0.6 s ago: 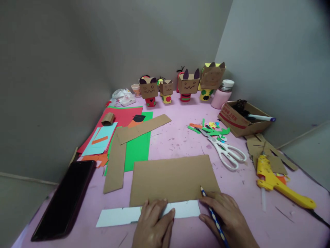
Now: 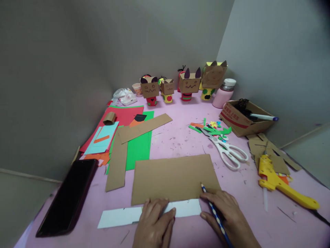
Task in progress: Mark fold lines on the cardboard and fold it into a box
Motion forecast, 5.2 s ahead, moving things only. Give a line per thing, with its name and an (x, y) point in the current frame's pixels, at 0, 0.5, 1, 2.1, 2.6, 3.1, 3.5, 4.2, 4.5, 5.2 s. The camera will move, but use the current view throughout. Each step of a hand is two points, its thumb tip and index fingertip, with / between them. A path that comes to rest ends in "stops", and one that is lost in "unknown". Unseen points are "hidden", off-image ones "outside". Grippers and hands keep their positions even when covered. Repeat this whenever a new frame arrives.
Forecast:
blue patterned pencil: (216, 216) (217, 214) (213, 214) (213, 211) (215, 209) (214, 212) (214, 212) (217, 217) (196, 227) (195, 225)
right hand: (203, 209)/(202, 197) (205, 205)/(201, 195) (204, 200)/(199, 192) (204, 199)/(200, 192) (206, 198)/(202, 188) (205, 198)/(202, 189) (204, 199)/(202, 189) (200, 205)/(198, 198) (182, 212)/(177, 219) (183, 212)/(178, 220)

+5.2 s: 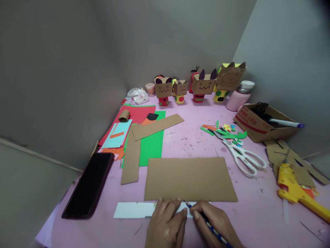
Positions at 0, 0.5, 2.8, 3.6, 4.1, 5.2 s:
blue patterned pencil: (209, 225) (206, 225) hidden hidden (240, 185) (271, 198)
white paper ruler strip: (162, 210) (161, 210) (145, 131) (154, 127) stops
left hand: (181, 215)/(188, 212) (181, 215)/(188, 212) (162, 126)/(159, 122) (168, 123)/(165, 118) (169, 163)/(170, 148) unknown

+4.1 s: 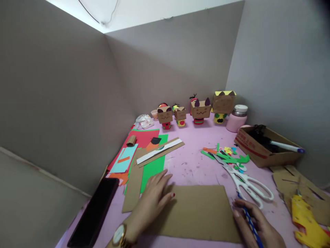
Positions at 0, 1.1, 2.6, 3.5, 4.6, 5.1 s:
blue patterned pencil: (250, 222) (282, 243) hidden (213, 197) (206, 185) (206, 185)
wide brown cardboard rectangle: (193, 212) (191, 210) (158, 189) (159, 188) hidden (166, 189)
right hand: (234, 213)/(234, 204) (248, 214)/(254, 211) unknown

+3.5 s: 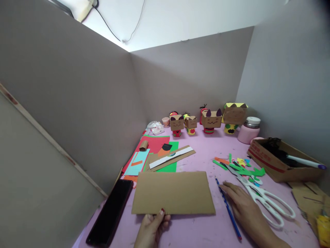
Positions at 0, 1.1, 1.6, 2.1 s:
blue patterned pencil: (228, 207) (221, 194) stops
white paper ruler strip: (172, 156) (172, 156) (170, 156) (176, 151)
long brown cardboard piece: (173, 160) (173, 160) (173, 159) (186, 160)

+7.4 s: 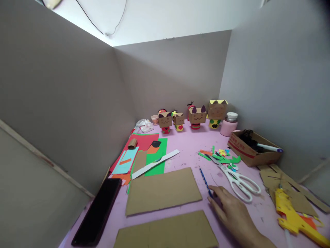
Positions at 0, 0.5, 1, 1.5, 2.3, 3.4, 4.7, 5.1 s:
blue patterned pencil: (206, 183) (210, 192) (214, 183) (216, 192) (218, 228) (220, 206) (234, 200) outside
wide brown cardboard rectangle: (162, 190) (162, 190) (165, 191) (163, 193) (167, 206) (168, 207) (187, 214) (187, 214)
long brown cardboard piece: (165, 236) (165, 236) (165, 236) (165, 236) outside hidden outside outside
right hand: (212, 197)/(207, 189) (214, 190)/(211, 182) (217, 195)/(210, 188) (219, 199)/(211, 194) (210, 241)/(210, 236) (212, 218)/(212, 218) (228, 216)/(229, 214) outside

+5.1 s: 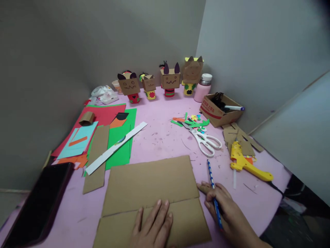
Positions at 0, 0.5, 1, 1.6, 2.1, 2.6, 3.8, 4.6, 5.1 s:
blue patterned pencil: (214, 194) (214, 193) (218, 198) (215, 198) (215, 197) (205, 201) (205, 203) (204, 201) (203, 199)
long brown cardboard piece: (152, 229) (154, 228) (154, 227) (154, 230) (153, 228) (154, 230) (159, 233) (156, 231) (154, 230)
left hand: (172, 237)/(171, 217) (174, 236)/(175, 216) (173, 233)/(174, 215) (175, 237)/(175, 215) (174, 235)/(174, 215) (174, 236)/(175, 216) (145, 241)/(148, 205) (145, 231)/(154, 201) (143, 231)/(162, 209)
right hand: (209, 203)/(207, 204) (207, 204)/(207, 205) (208, 205)/(210, 210) (205, 214)/(208, 212) (208, 239)/(205, 208) (203, 243)/(200, 222) (201, 237)/(197, 222) (198, 239)/(195, 219) (198, 245)/(194, 219)

